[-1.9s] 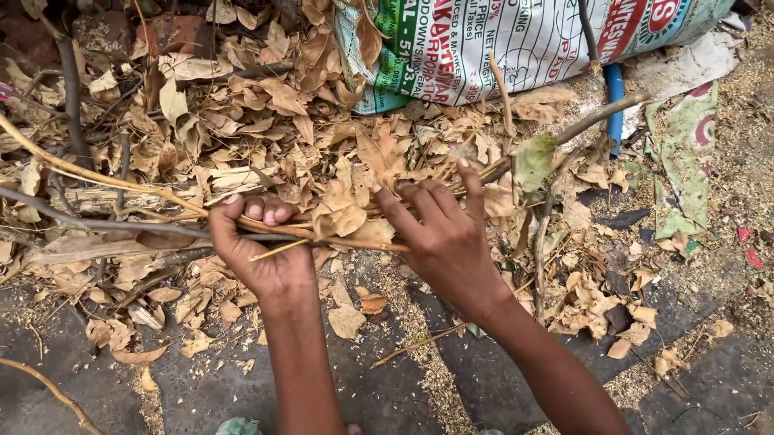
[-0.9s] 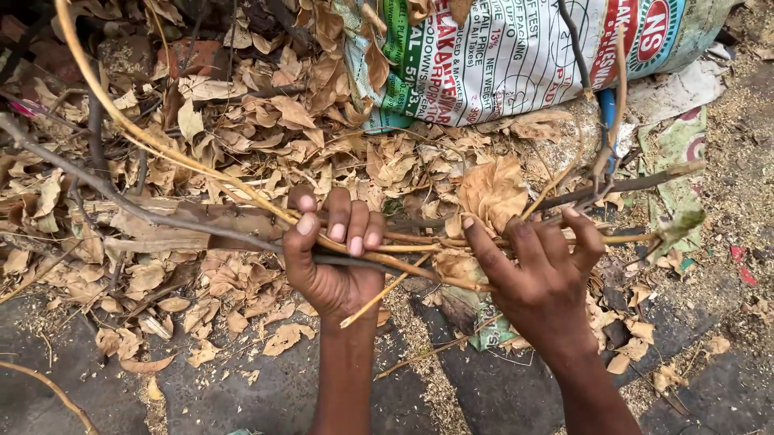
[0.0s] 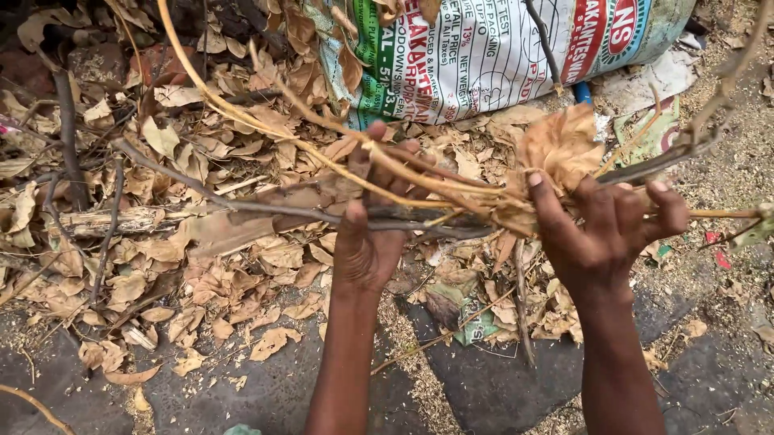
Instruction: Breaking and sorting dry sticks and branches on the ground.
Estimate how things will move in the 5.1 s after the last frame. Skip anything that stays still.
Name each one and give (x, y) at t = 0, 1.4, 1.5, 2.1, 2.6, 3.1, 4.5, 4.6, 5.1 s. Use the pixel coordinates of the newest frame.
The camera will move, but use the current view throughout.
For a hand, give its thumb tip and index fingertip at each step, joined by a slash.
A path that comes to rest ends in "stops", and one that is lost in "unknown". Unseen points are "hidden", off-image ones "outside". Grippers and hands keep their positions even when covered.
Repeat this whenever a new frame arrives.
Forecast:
bundle of thin branches with dry leaves: (496, 208) (543, 166) (565, 150) hidden hidden hidden hidden hidden hidden
long grey-brown stick: (484, 217) (461, 192) (438, 189) (400, 210) (407, 240) (377, 205) (429, 217) (367, 279) (427, 225)
left hand: (357, 213)/(382, 134) (414, 198)/(417, 189) (377, 200)/(381, 195) (322, 217)/(328, 212) (331, 220)/(338, 227) (325, 213)/(334, 210) (299, 227)/(303, 222) (294, 227)/(299, 223) (309, 229)/(306, 222)
right hand: (544, 182)/(542, 180) (599, 149)/(578, 142) (608, 137)/(607, 124) unknown

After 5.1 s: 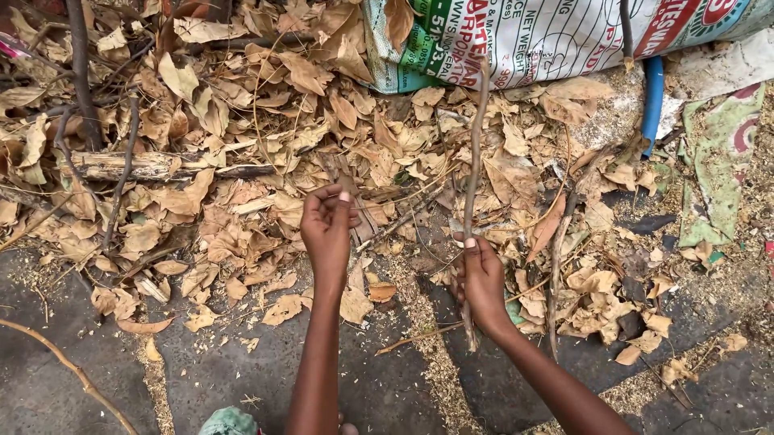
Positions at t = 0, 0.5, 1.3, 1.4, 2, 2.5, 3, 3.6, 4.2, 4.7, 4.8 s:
long grey-brown stick: (470, 205) (334, 223) (510, 211) (551, 200) (570, 223) (596, 233) (548, 229) (541, 210) (487, 209) (487, 225) (505, 215)
short dark stick: (403, 220) (406, 211) (451, 179) (422, 173) (388, 241) (377, 263) (377, 256) (390, 196) (385, 150) (388, 173) (388, 174)
left hand: (343, 198)/(341, 191) (376, 237)/(377, 230) (460, 200)/(452, 192) (425, 203)/(420, 197) (389, 275)/(387, 259) (379, 296)/(380, 277) (382, 292)/(381, 276) (392, 224)/(394, 209) (381, 174)/(383, 174) (386, 186)/(382, 197) (387, 188)/(382, 198)
right hand: (464, 249)/(449, 244) (408, 289)/(403, 275) (522, 239)/(502, 248) (543, 227)/(521, 234) (567, 246)/(545, 247) (603, 239)/(584, 214) (559, 241)/(543, 221) (535, 226)/(527, 208) (482, 229)/(478, 212) (503, 243)/(495, 224) (510, 234)/(499, 218)

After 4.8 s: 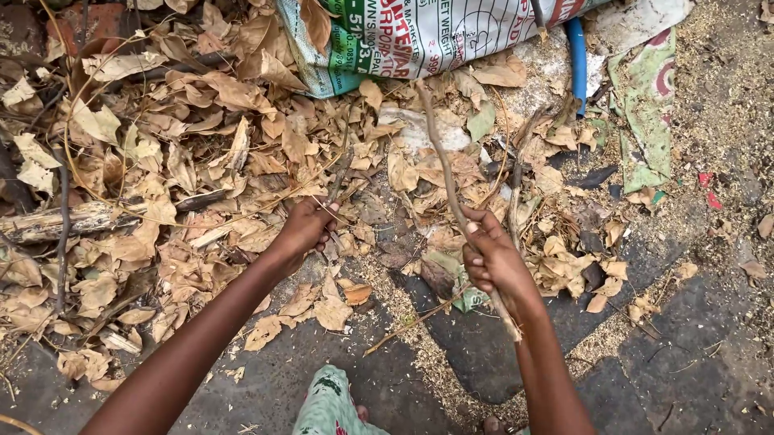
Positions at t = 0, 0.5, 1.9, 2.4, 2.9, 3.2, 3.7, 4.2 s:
long grey-brown stick: (457, 211) (454, 207) (547, 220) (517, 253) (573, 197) (563, 192) (559, 239) (429, 246)
short dark stick: (336, 193) (331, 197) (338, 219) (359, 230) (353, 238) (354, 241) (360, 243) (369, 230)
crooked stick with peeling bark: (514, 215) (514, 215) (514, 215) (498, 185) (488, 193) (488, 193) (474, 193) (416, 232)
thin straight tan twig: (423, 315) (423, 315) (423, 315) (423, 315) (423, 315) (423, 315) (423, 315) (396, 322)
left hand: (339, 205)/(336, 216) (336, 209)/(335, 218) (348, 247)/(345, 246) (368, 258)/(366, 253) (367, 262)/(361, 261) (368, 266)/(362, 265) (373, 268)/(367, 267) (391, 250)/(387, 253)
right hand: (465, 228)/(452, 215) (464, 225)/(449, 210) (523, 265)/(535, 247) (512, 288)/(518, 263) (564, 222)/(575, 202) (571, 244)/(565, 222) (584, 263)/(583, 255) (477, 307)/(470, 293)

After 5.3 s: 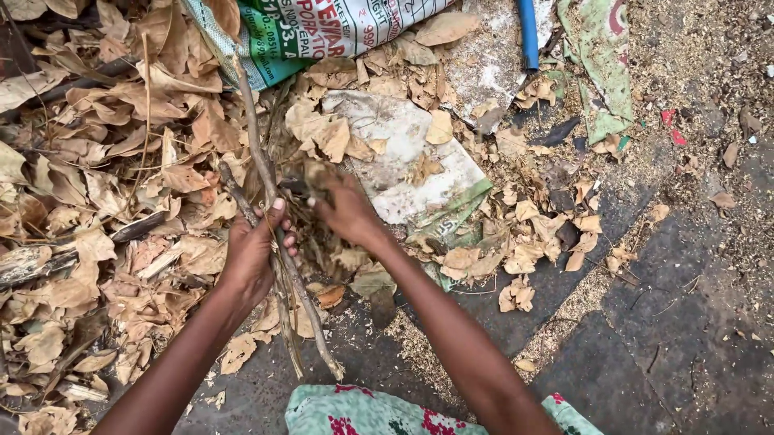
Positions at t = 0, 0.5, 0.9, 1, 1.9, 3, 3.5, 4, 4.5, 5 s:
long grey-brown stick: (276, 217) (290, 222) (303, 218) (305, 219) (313, 225) (292, 226) (296, 231) (292, 229) stops
short dark stick: (248, 211) (257, 203) (267, 202) (268, 200) (276, 202) (260, 195) (266, 198) (262, 200) (263, 202) (259, 196)
crooked stick with peeling bark: (277, 260) (285, 265) (292, 246) (291, 246) (299, 249) (274, 266) stops
left hand: (283, 204)/(276, 211) (296, 209)/(281, 208) (306, 218)/(291, 214) (309, 218)/(293, 214) (319, 223)/(302, 218) (295, 216)/(282, 207) (302, 212)/(286, 207) (296, 216)/(283, 209) stops
right hand: (329, 201)/(328, 179) (400, 156)/(421, 125) (503, 140)/(502, 127) (518, 137)/(517, 124) (532, 196)/(526, 184) (479, 198)/(472, 180) (412, 265)/(421, 243) (368, 259)/(372, 222) (574, 239)/(585, 226) (354, 290)/(379, 264)

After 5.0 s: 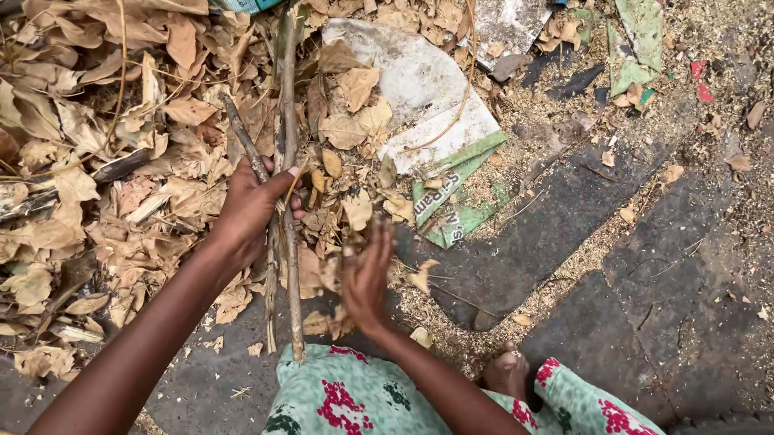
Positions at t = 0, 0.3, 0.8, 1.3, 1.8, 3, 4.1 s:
long grey-brown stick: (289, 181) (265, 193) (257, 198) (254, 191) (252, 192) (264, 204) (263, 212)
short dark stick: (250, 147) (227, 154) (224, 155) (219, 149) (210, 148) (229, 159) (233, 159)
crooked stick with peeling bark: (273, 224) (250, 236) (240, 244) (238, 245) (232, 244) (241, 255) (245, 257)
thin curved orange twig: (467, 91) (467, 91) (467, 91) (467, 91) (467, 91) (444, 77) (393, 104)
left hand: (293, 174)/(277, 166) (271, 176)/(253, 168) (263, 179)/(251, 170) (260, 176)/(246, 171) (256, 177)/(237, 171) (268, 187)/(246, 174) (275, 188)/(257, 182)
right hand: (350, 252)/(377, 226) (358, 257)/(356, 232) (252, 263)/(282, 218) (361, 197)/(378, 174) (361, 135)/(379, 109) (447, 129)/(441, 120) (399, 183)/(396, 171)

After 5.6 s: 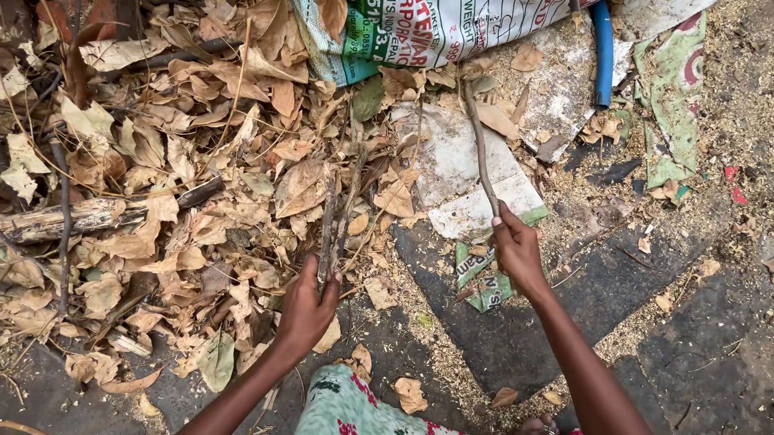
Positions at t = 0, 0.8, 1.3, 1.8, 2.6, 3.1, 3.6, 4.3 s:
long grey-brown stick: (492, 199) (469, 202) (495, 203) (505, 214) (407, 234) (385, 217) (379, 229) (400, 220)
short dark stick: (328, 236) (305, 241) (303, 242) (304, 244) (306, 244) (311, 249) (314, 247) (281, 222)
crooked stick with peeling bark: (340, 248) (318, 204) (319, 202) (320, 201) (322, 197) (321, 201) (324, 197) (286, 189)
left hand: (334, 279)/(329, 277) (293, 290)/(287, 285) (296, 289)/(286, 283) (295, 290)/(286, 288) (296, 288)/(287, 286) (305, 290)/(296, 285) (302, 291)/(294, 275) (283, 261)/(280, 256)
right hand: (498, 224)/(499, 204) (513, 251)/(508, 229) (528, 256)/(525, 234) (529, 265)/(526, 240) (446, 263)/(438, 239) (446, 265)/(432, 244) (428, 274)/(414, 251) (429, 259)/(424, 243)

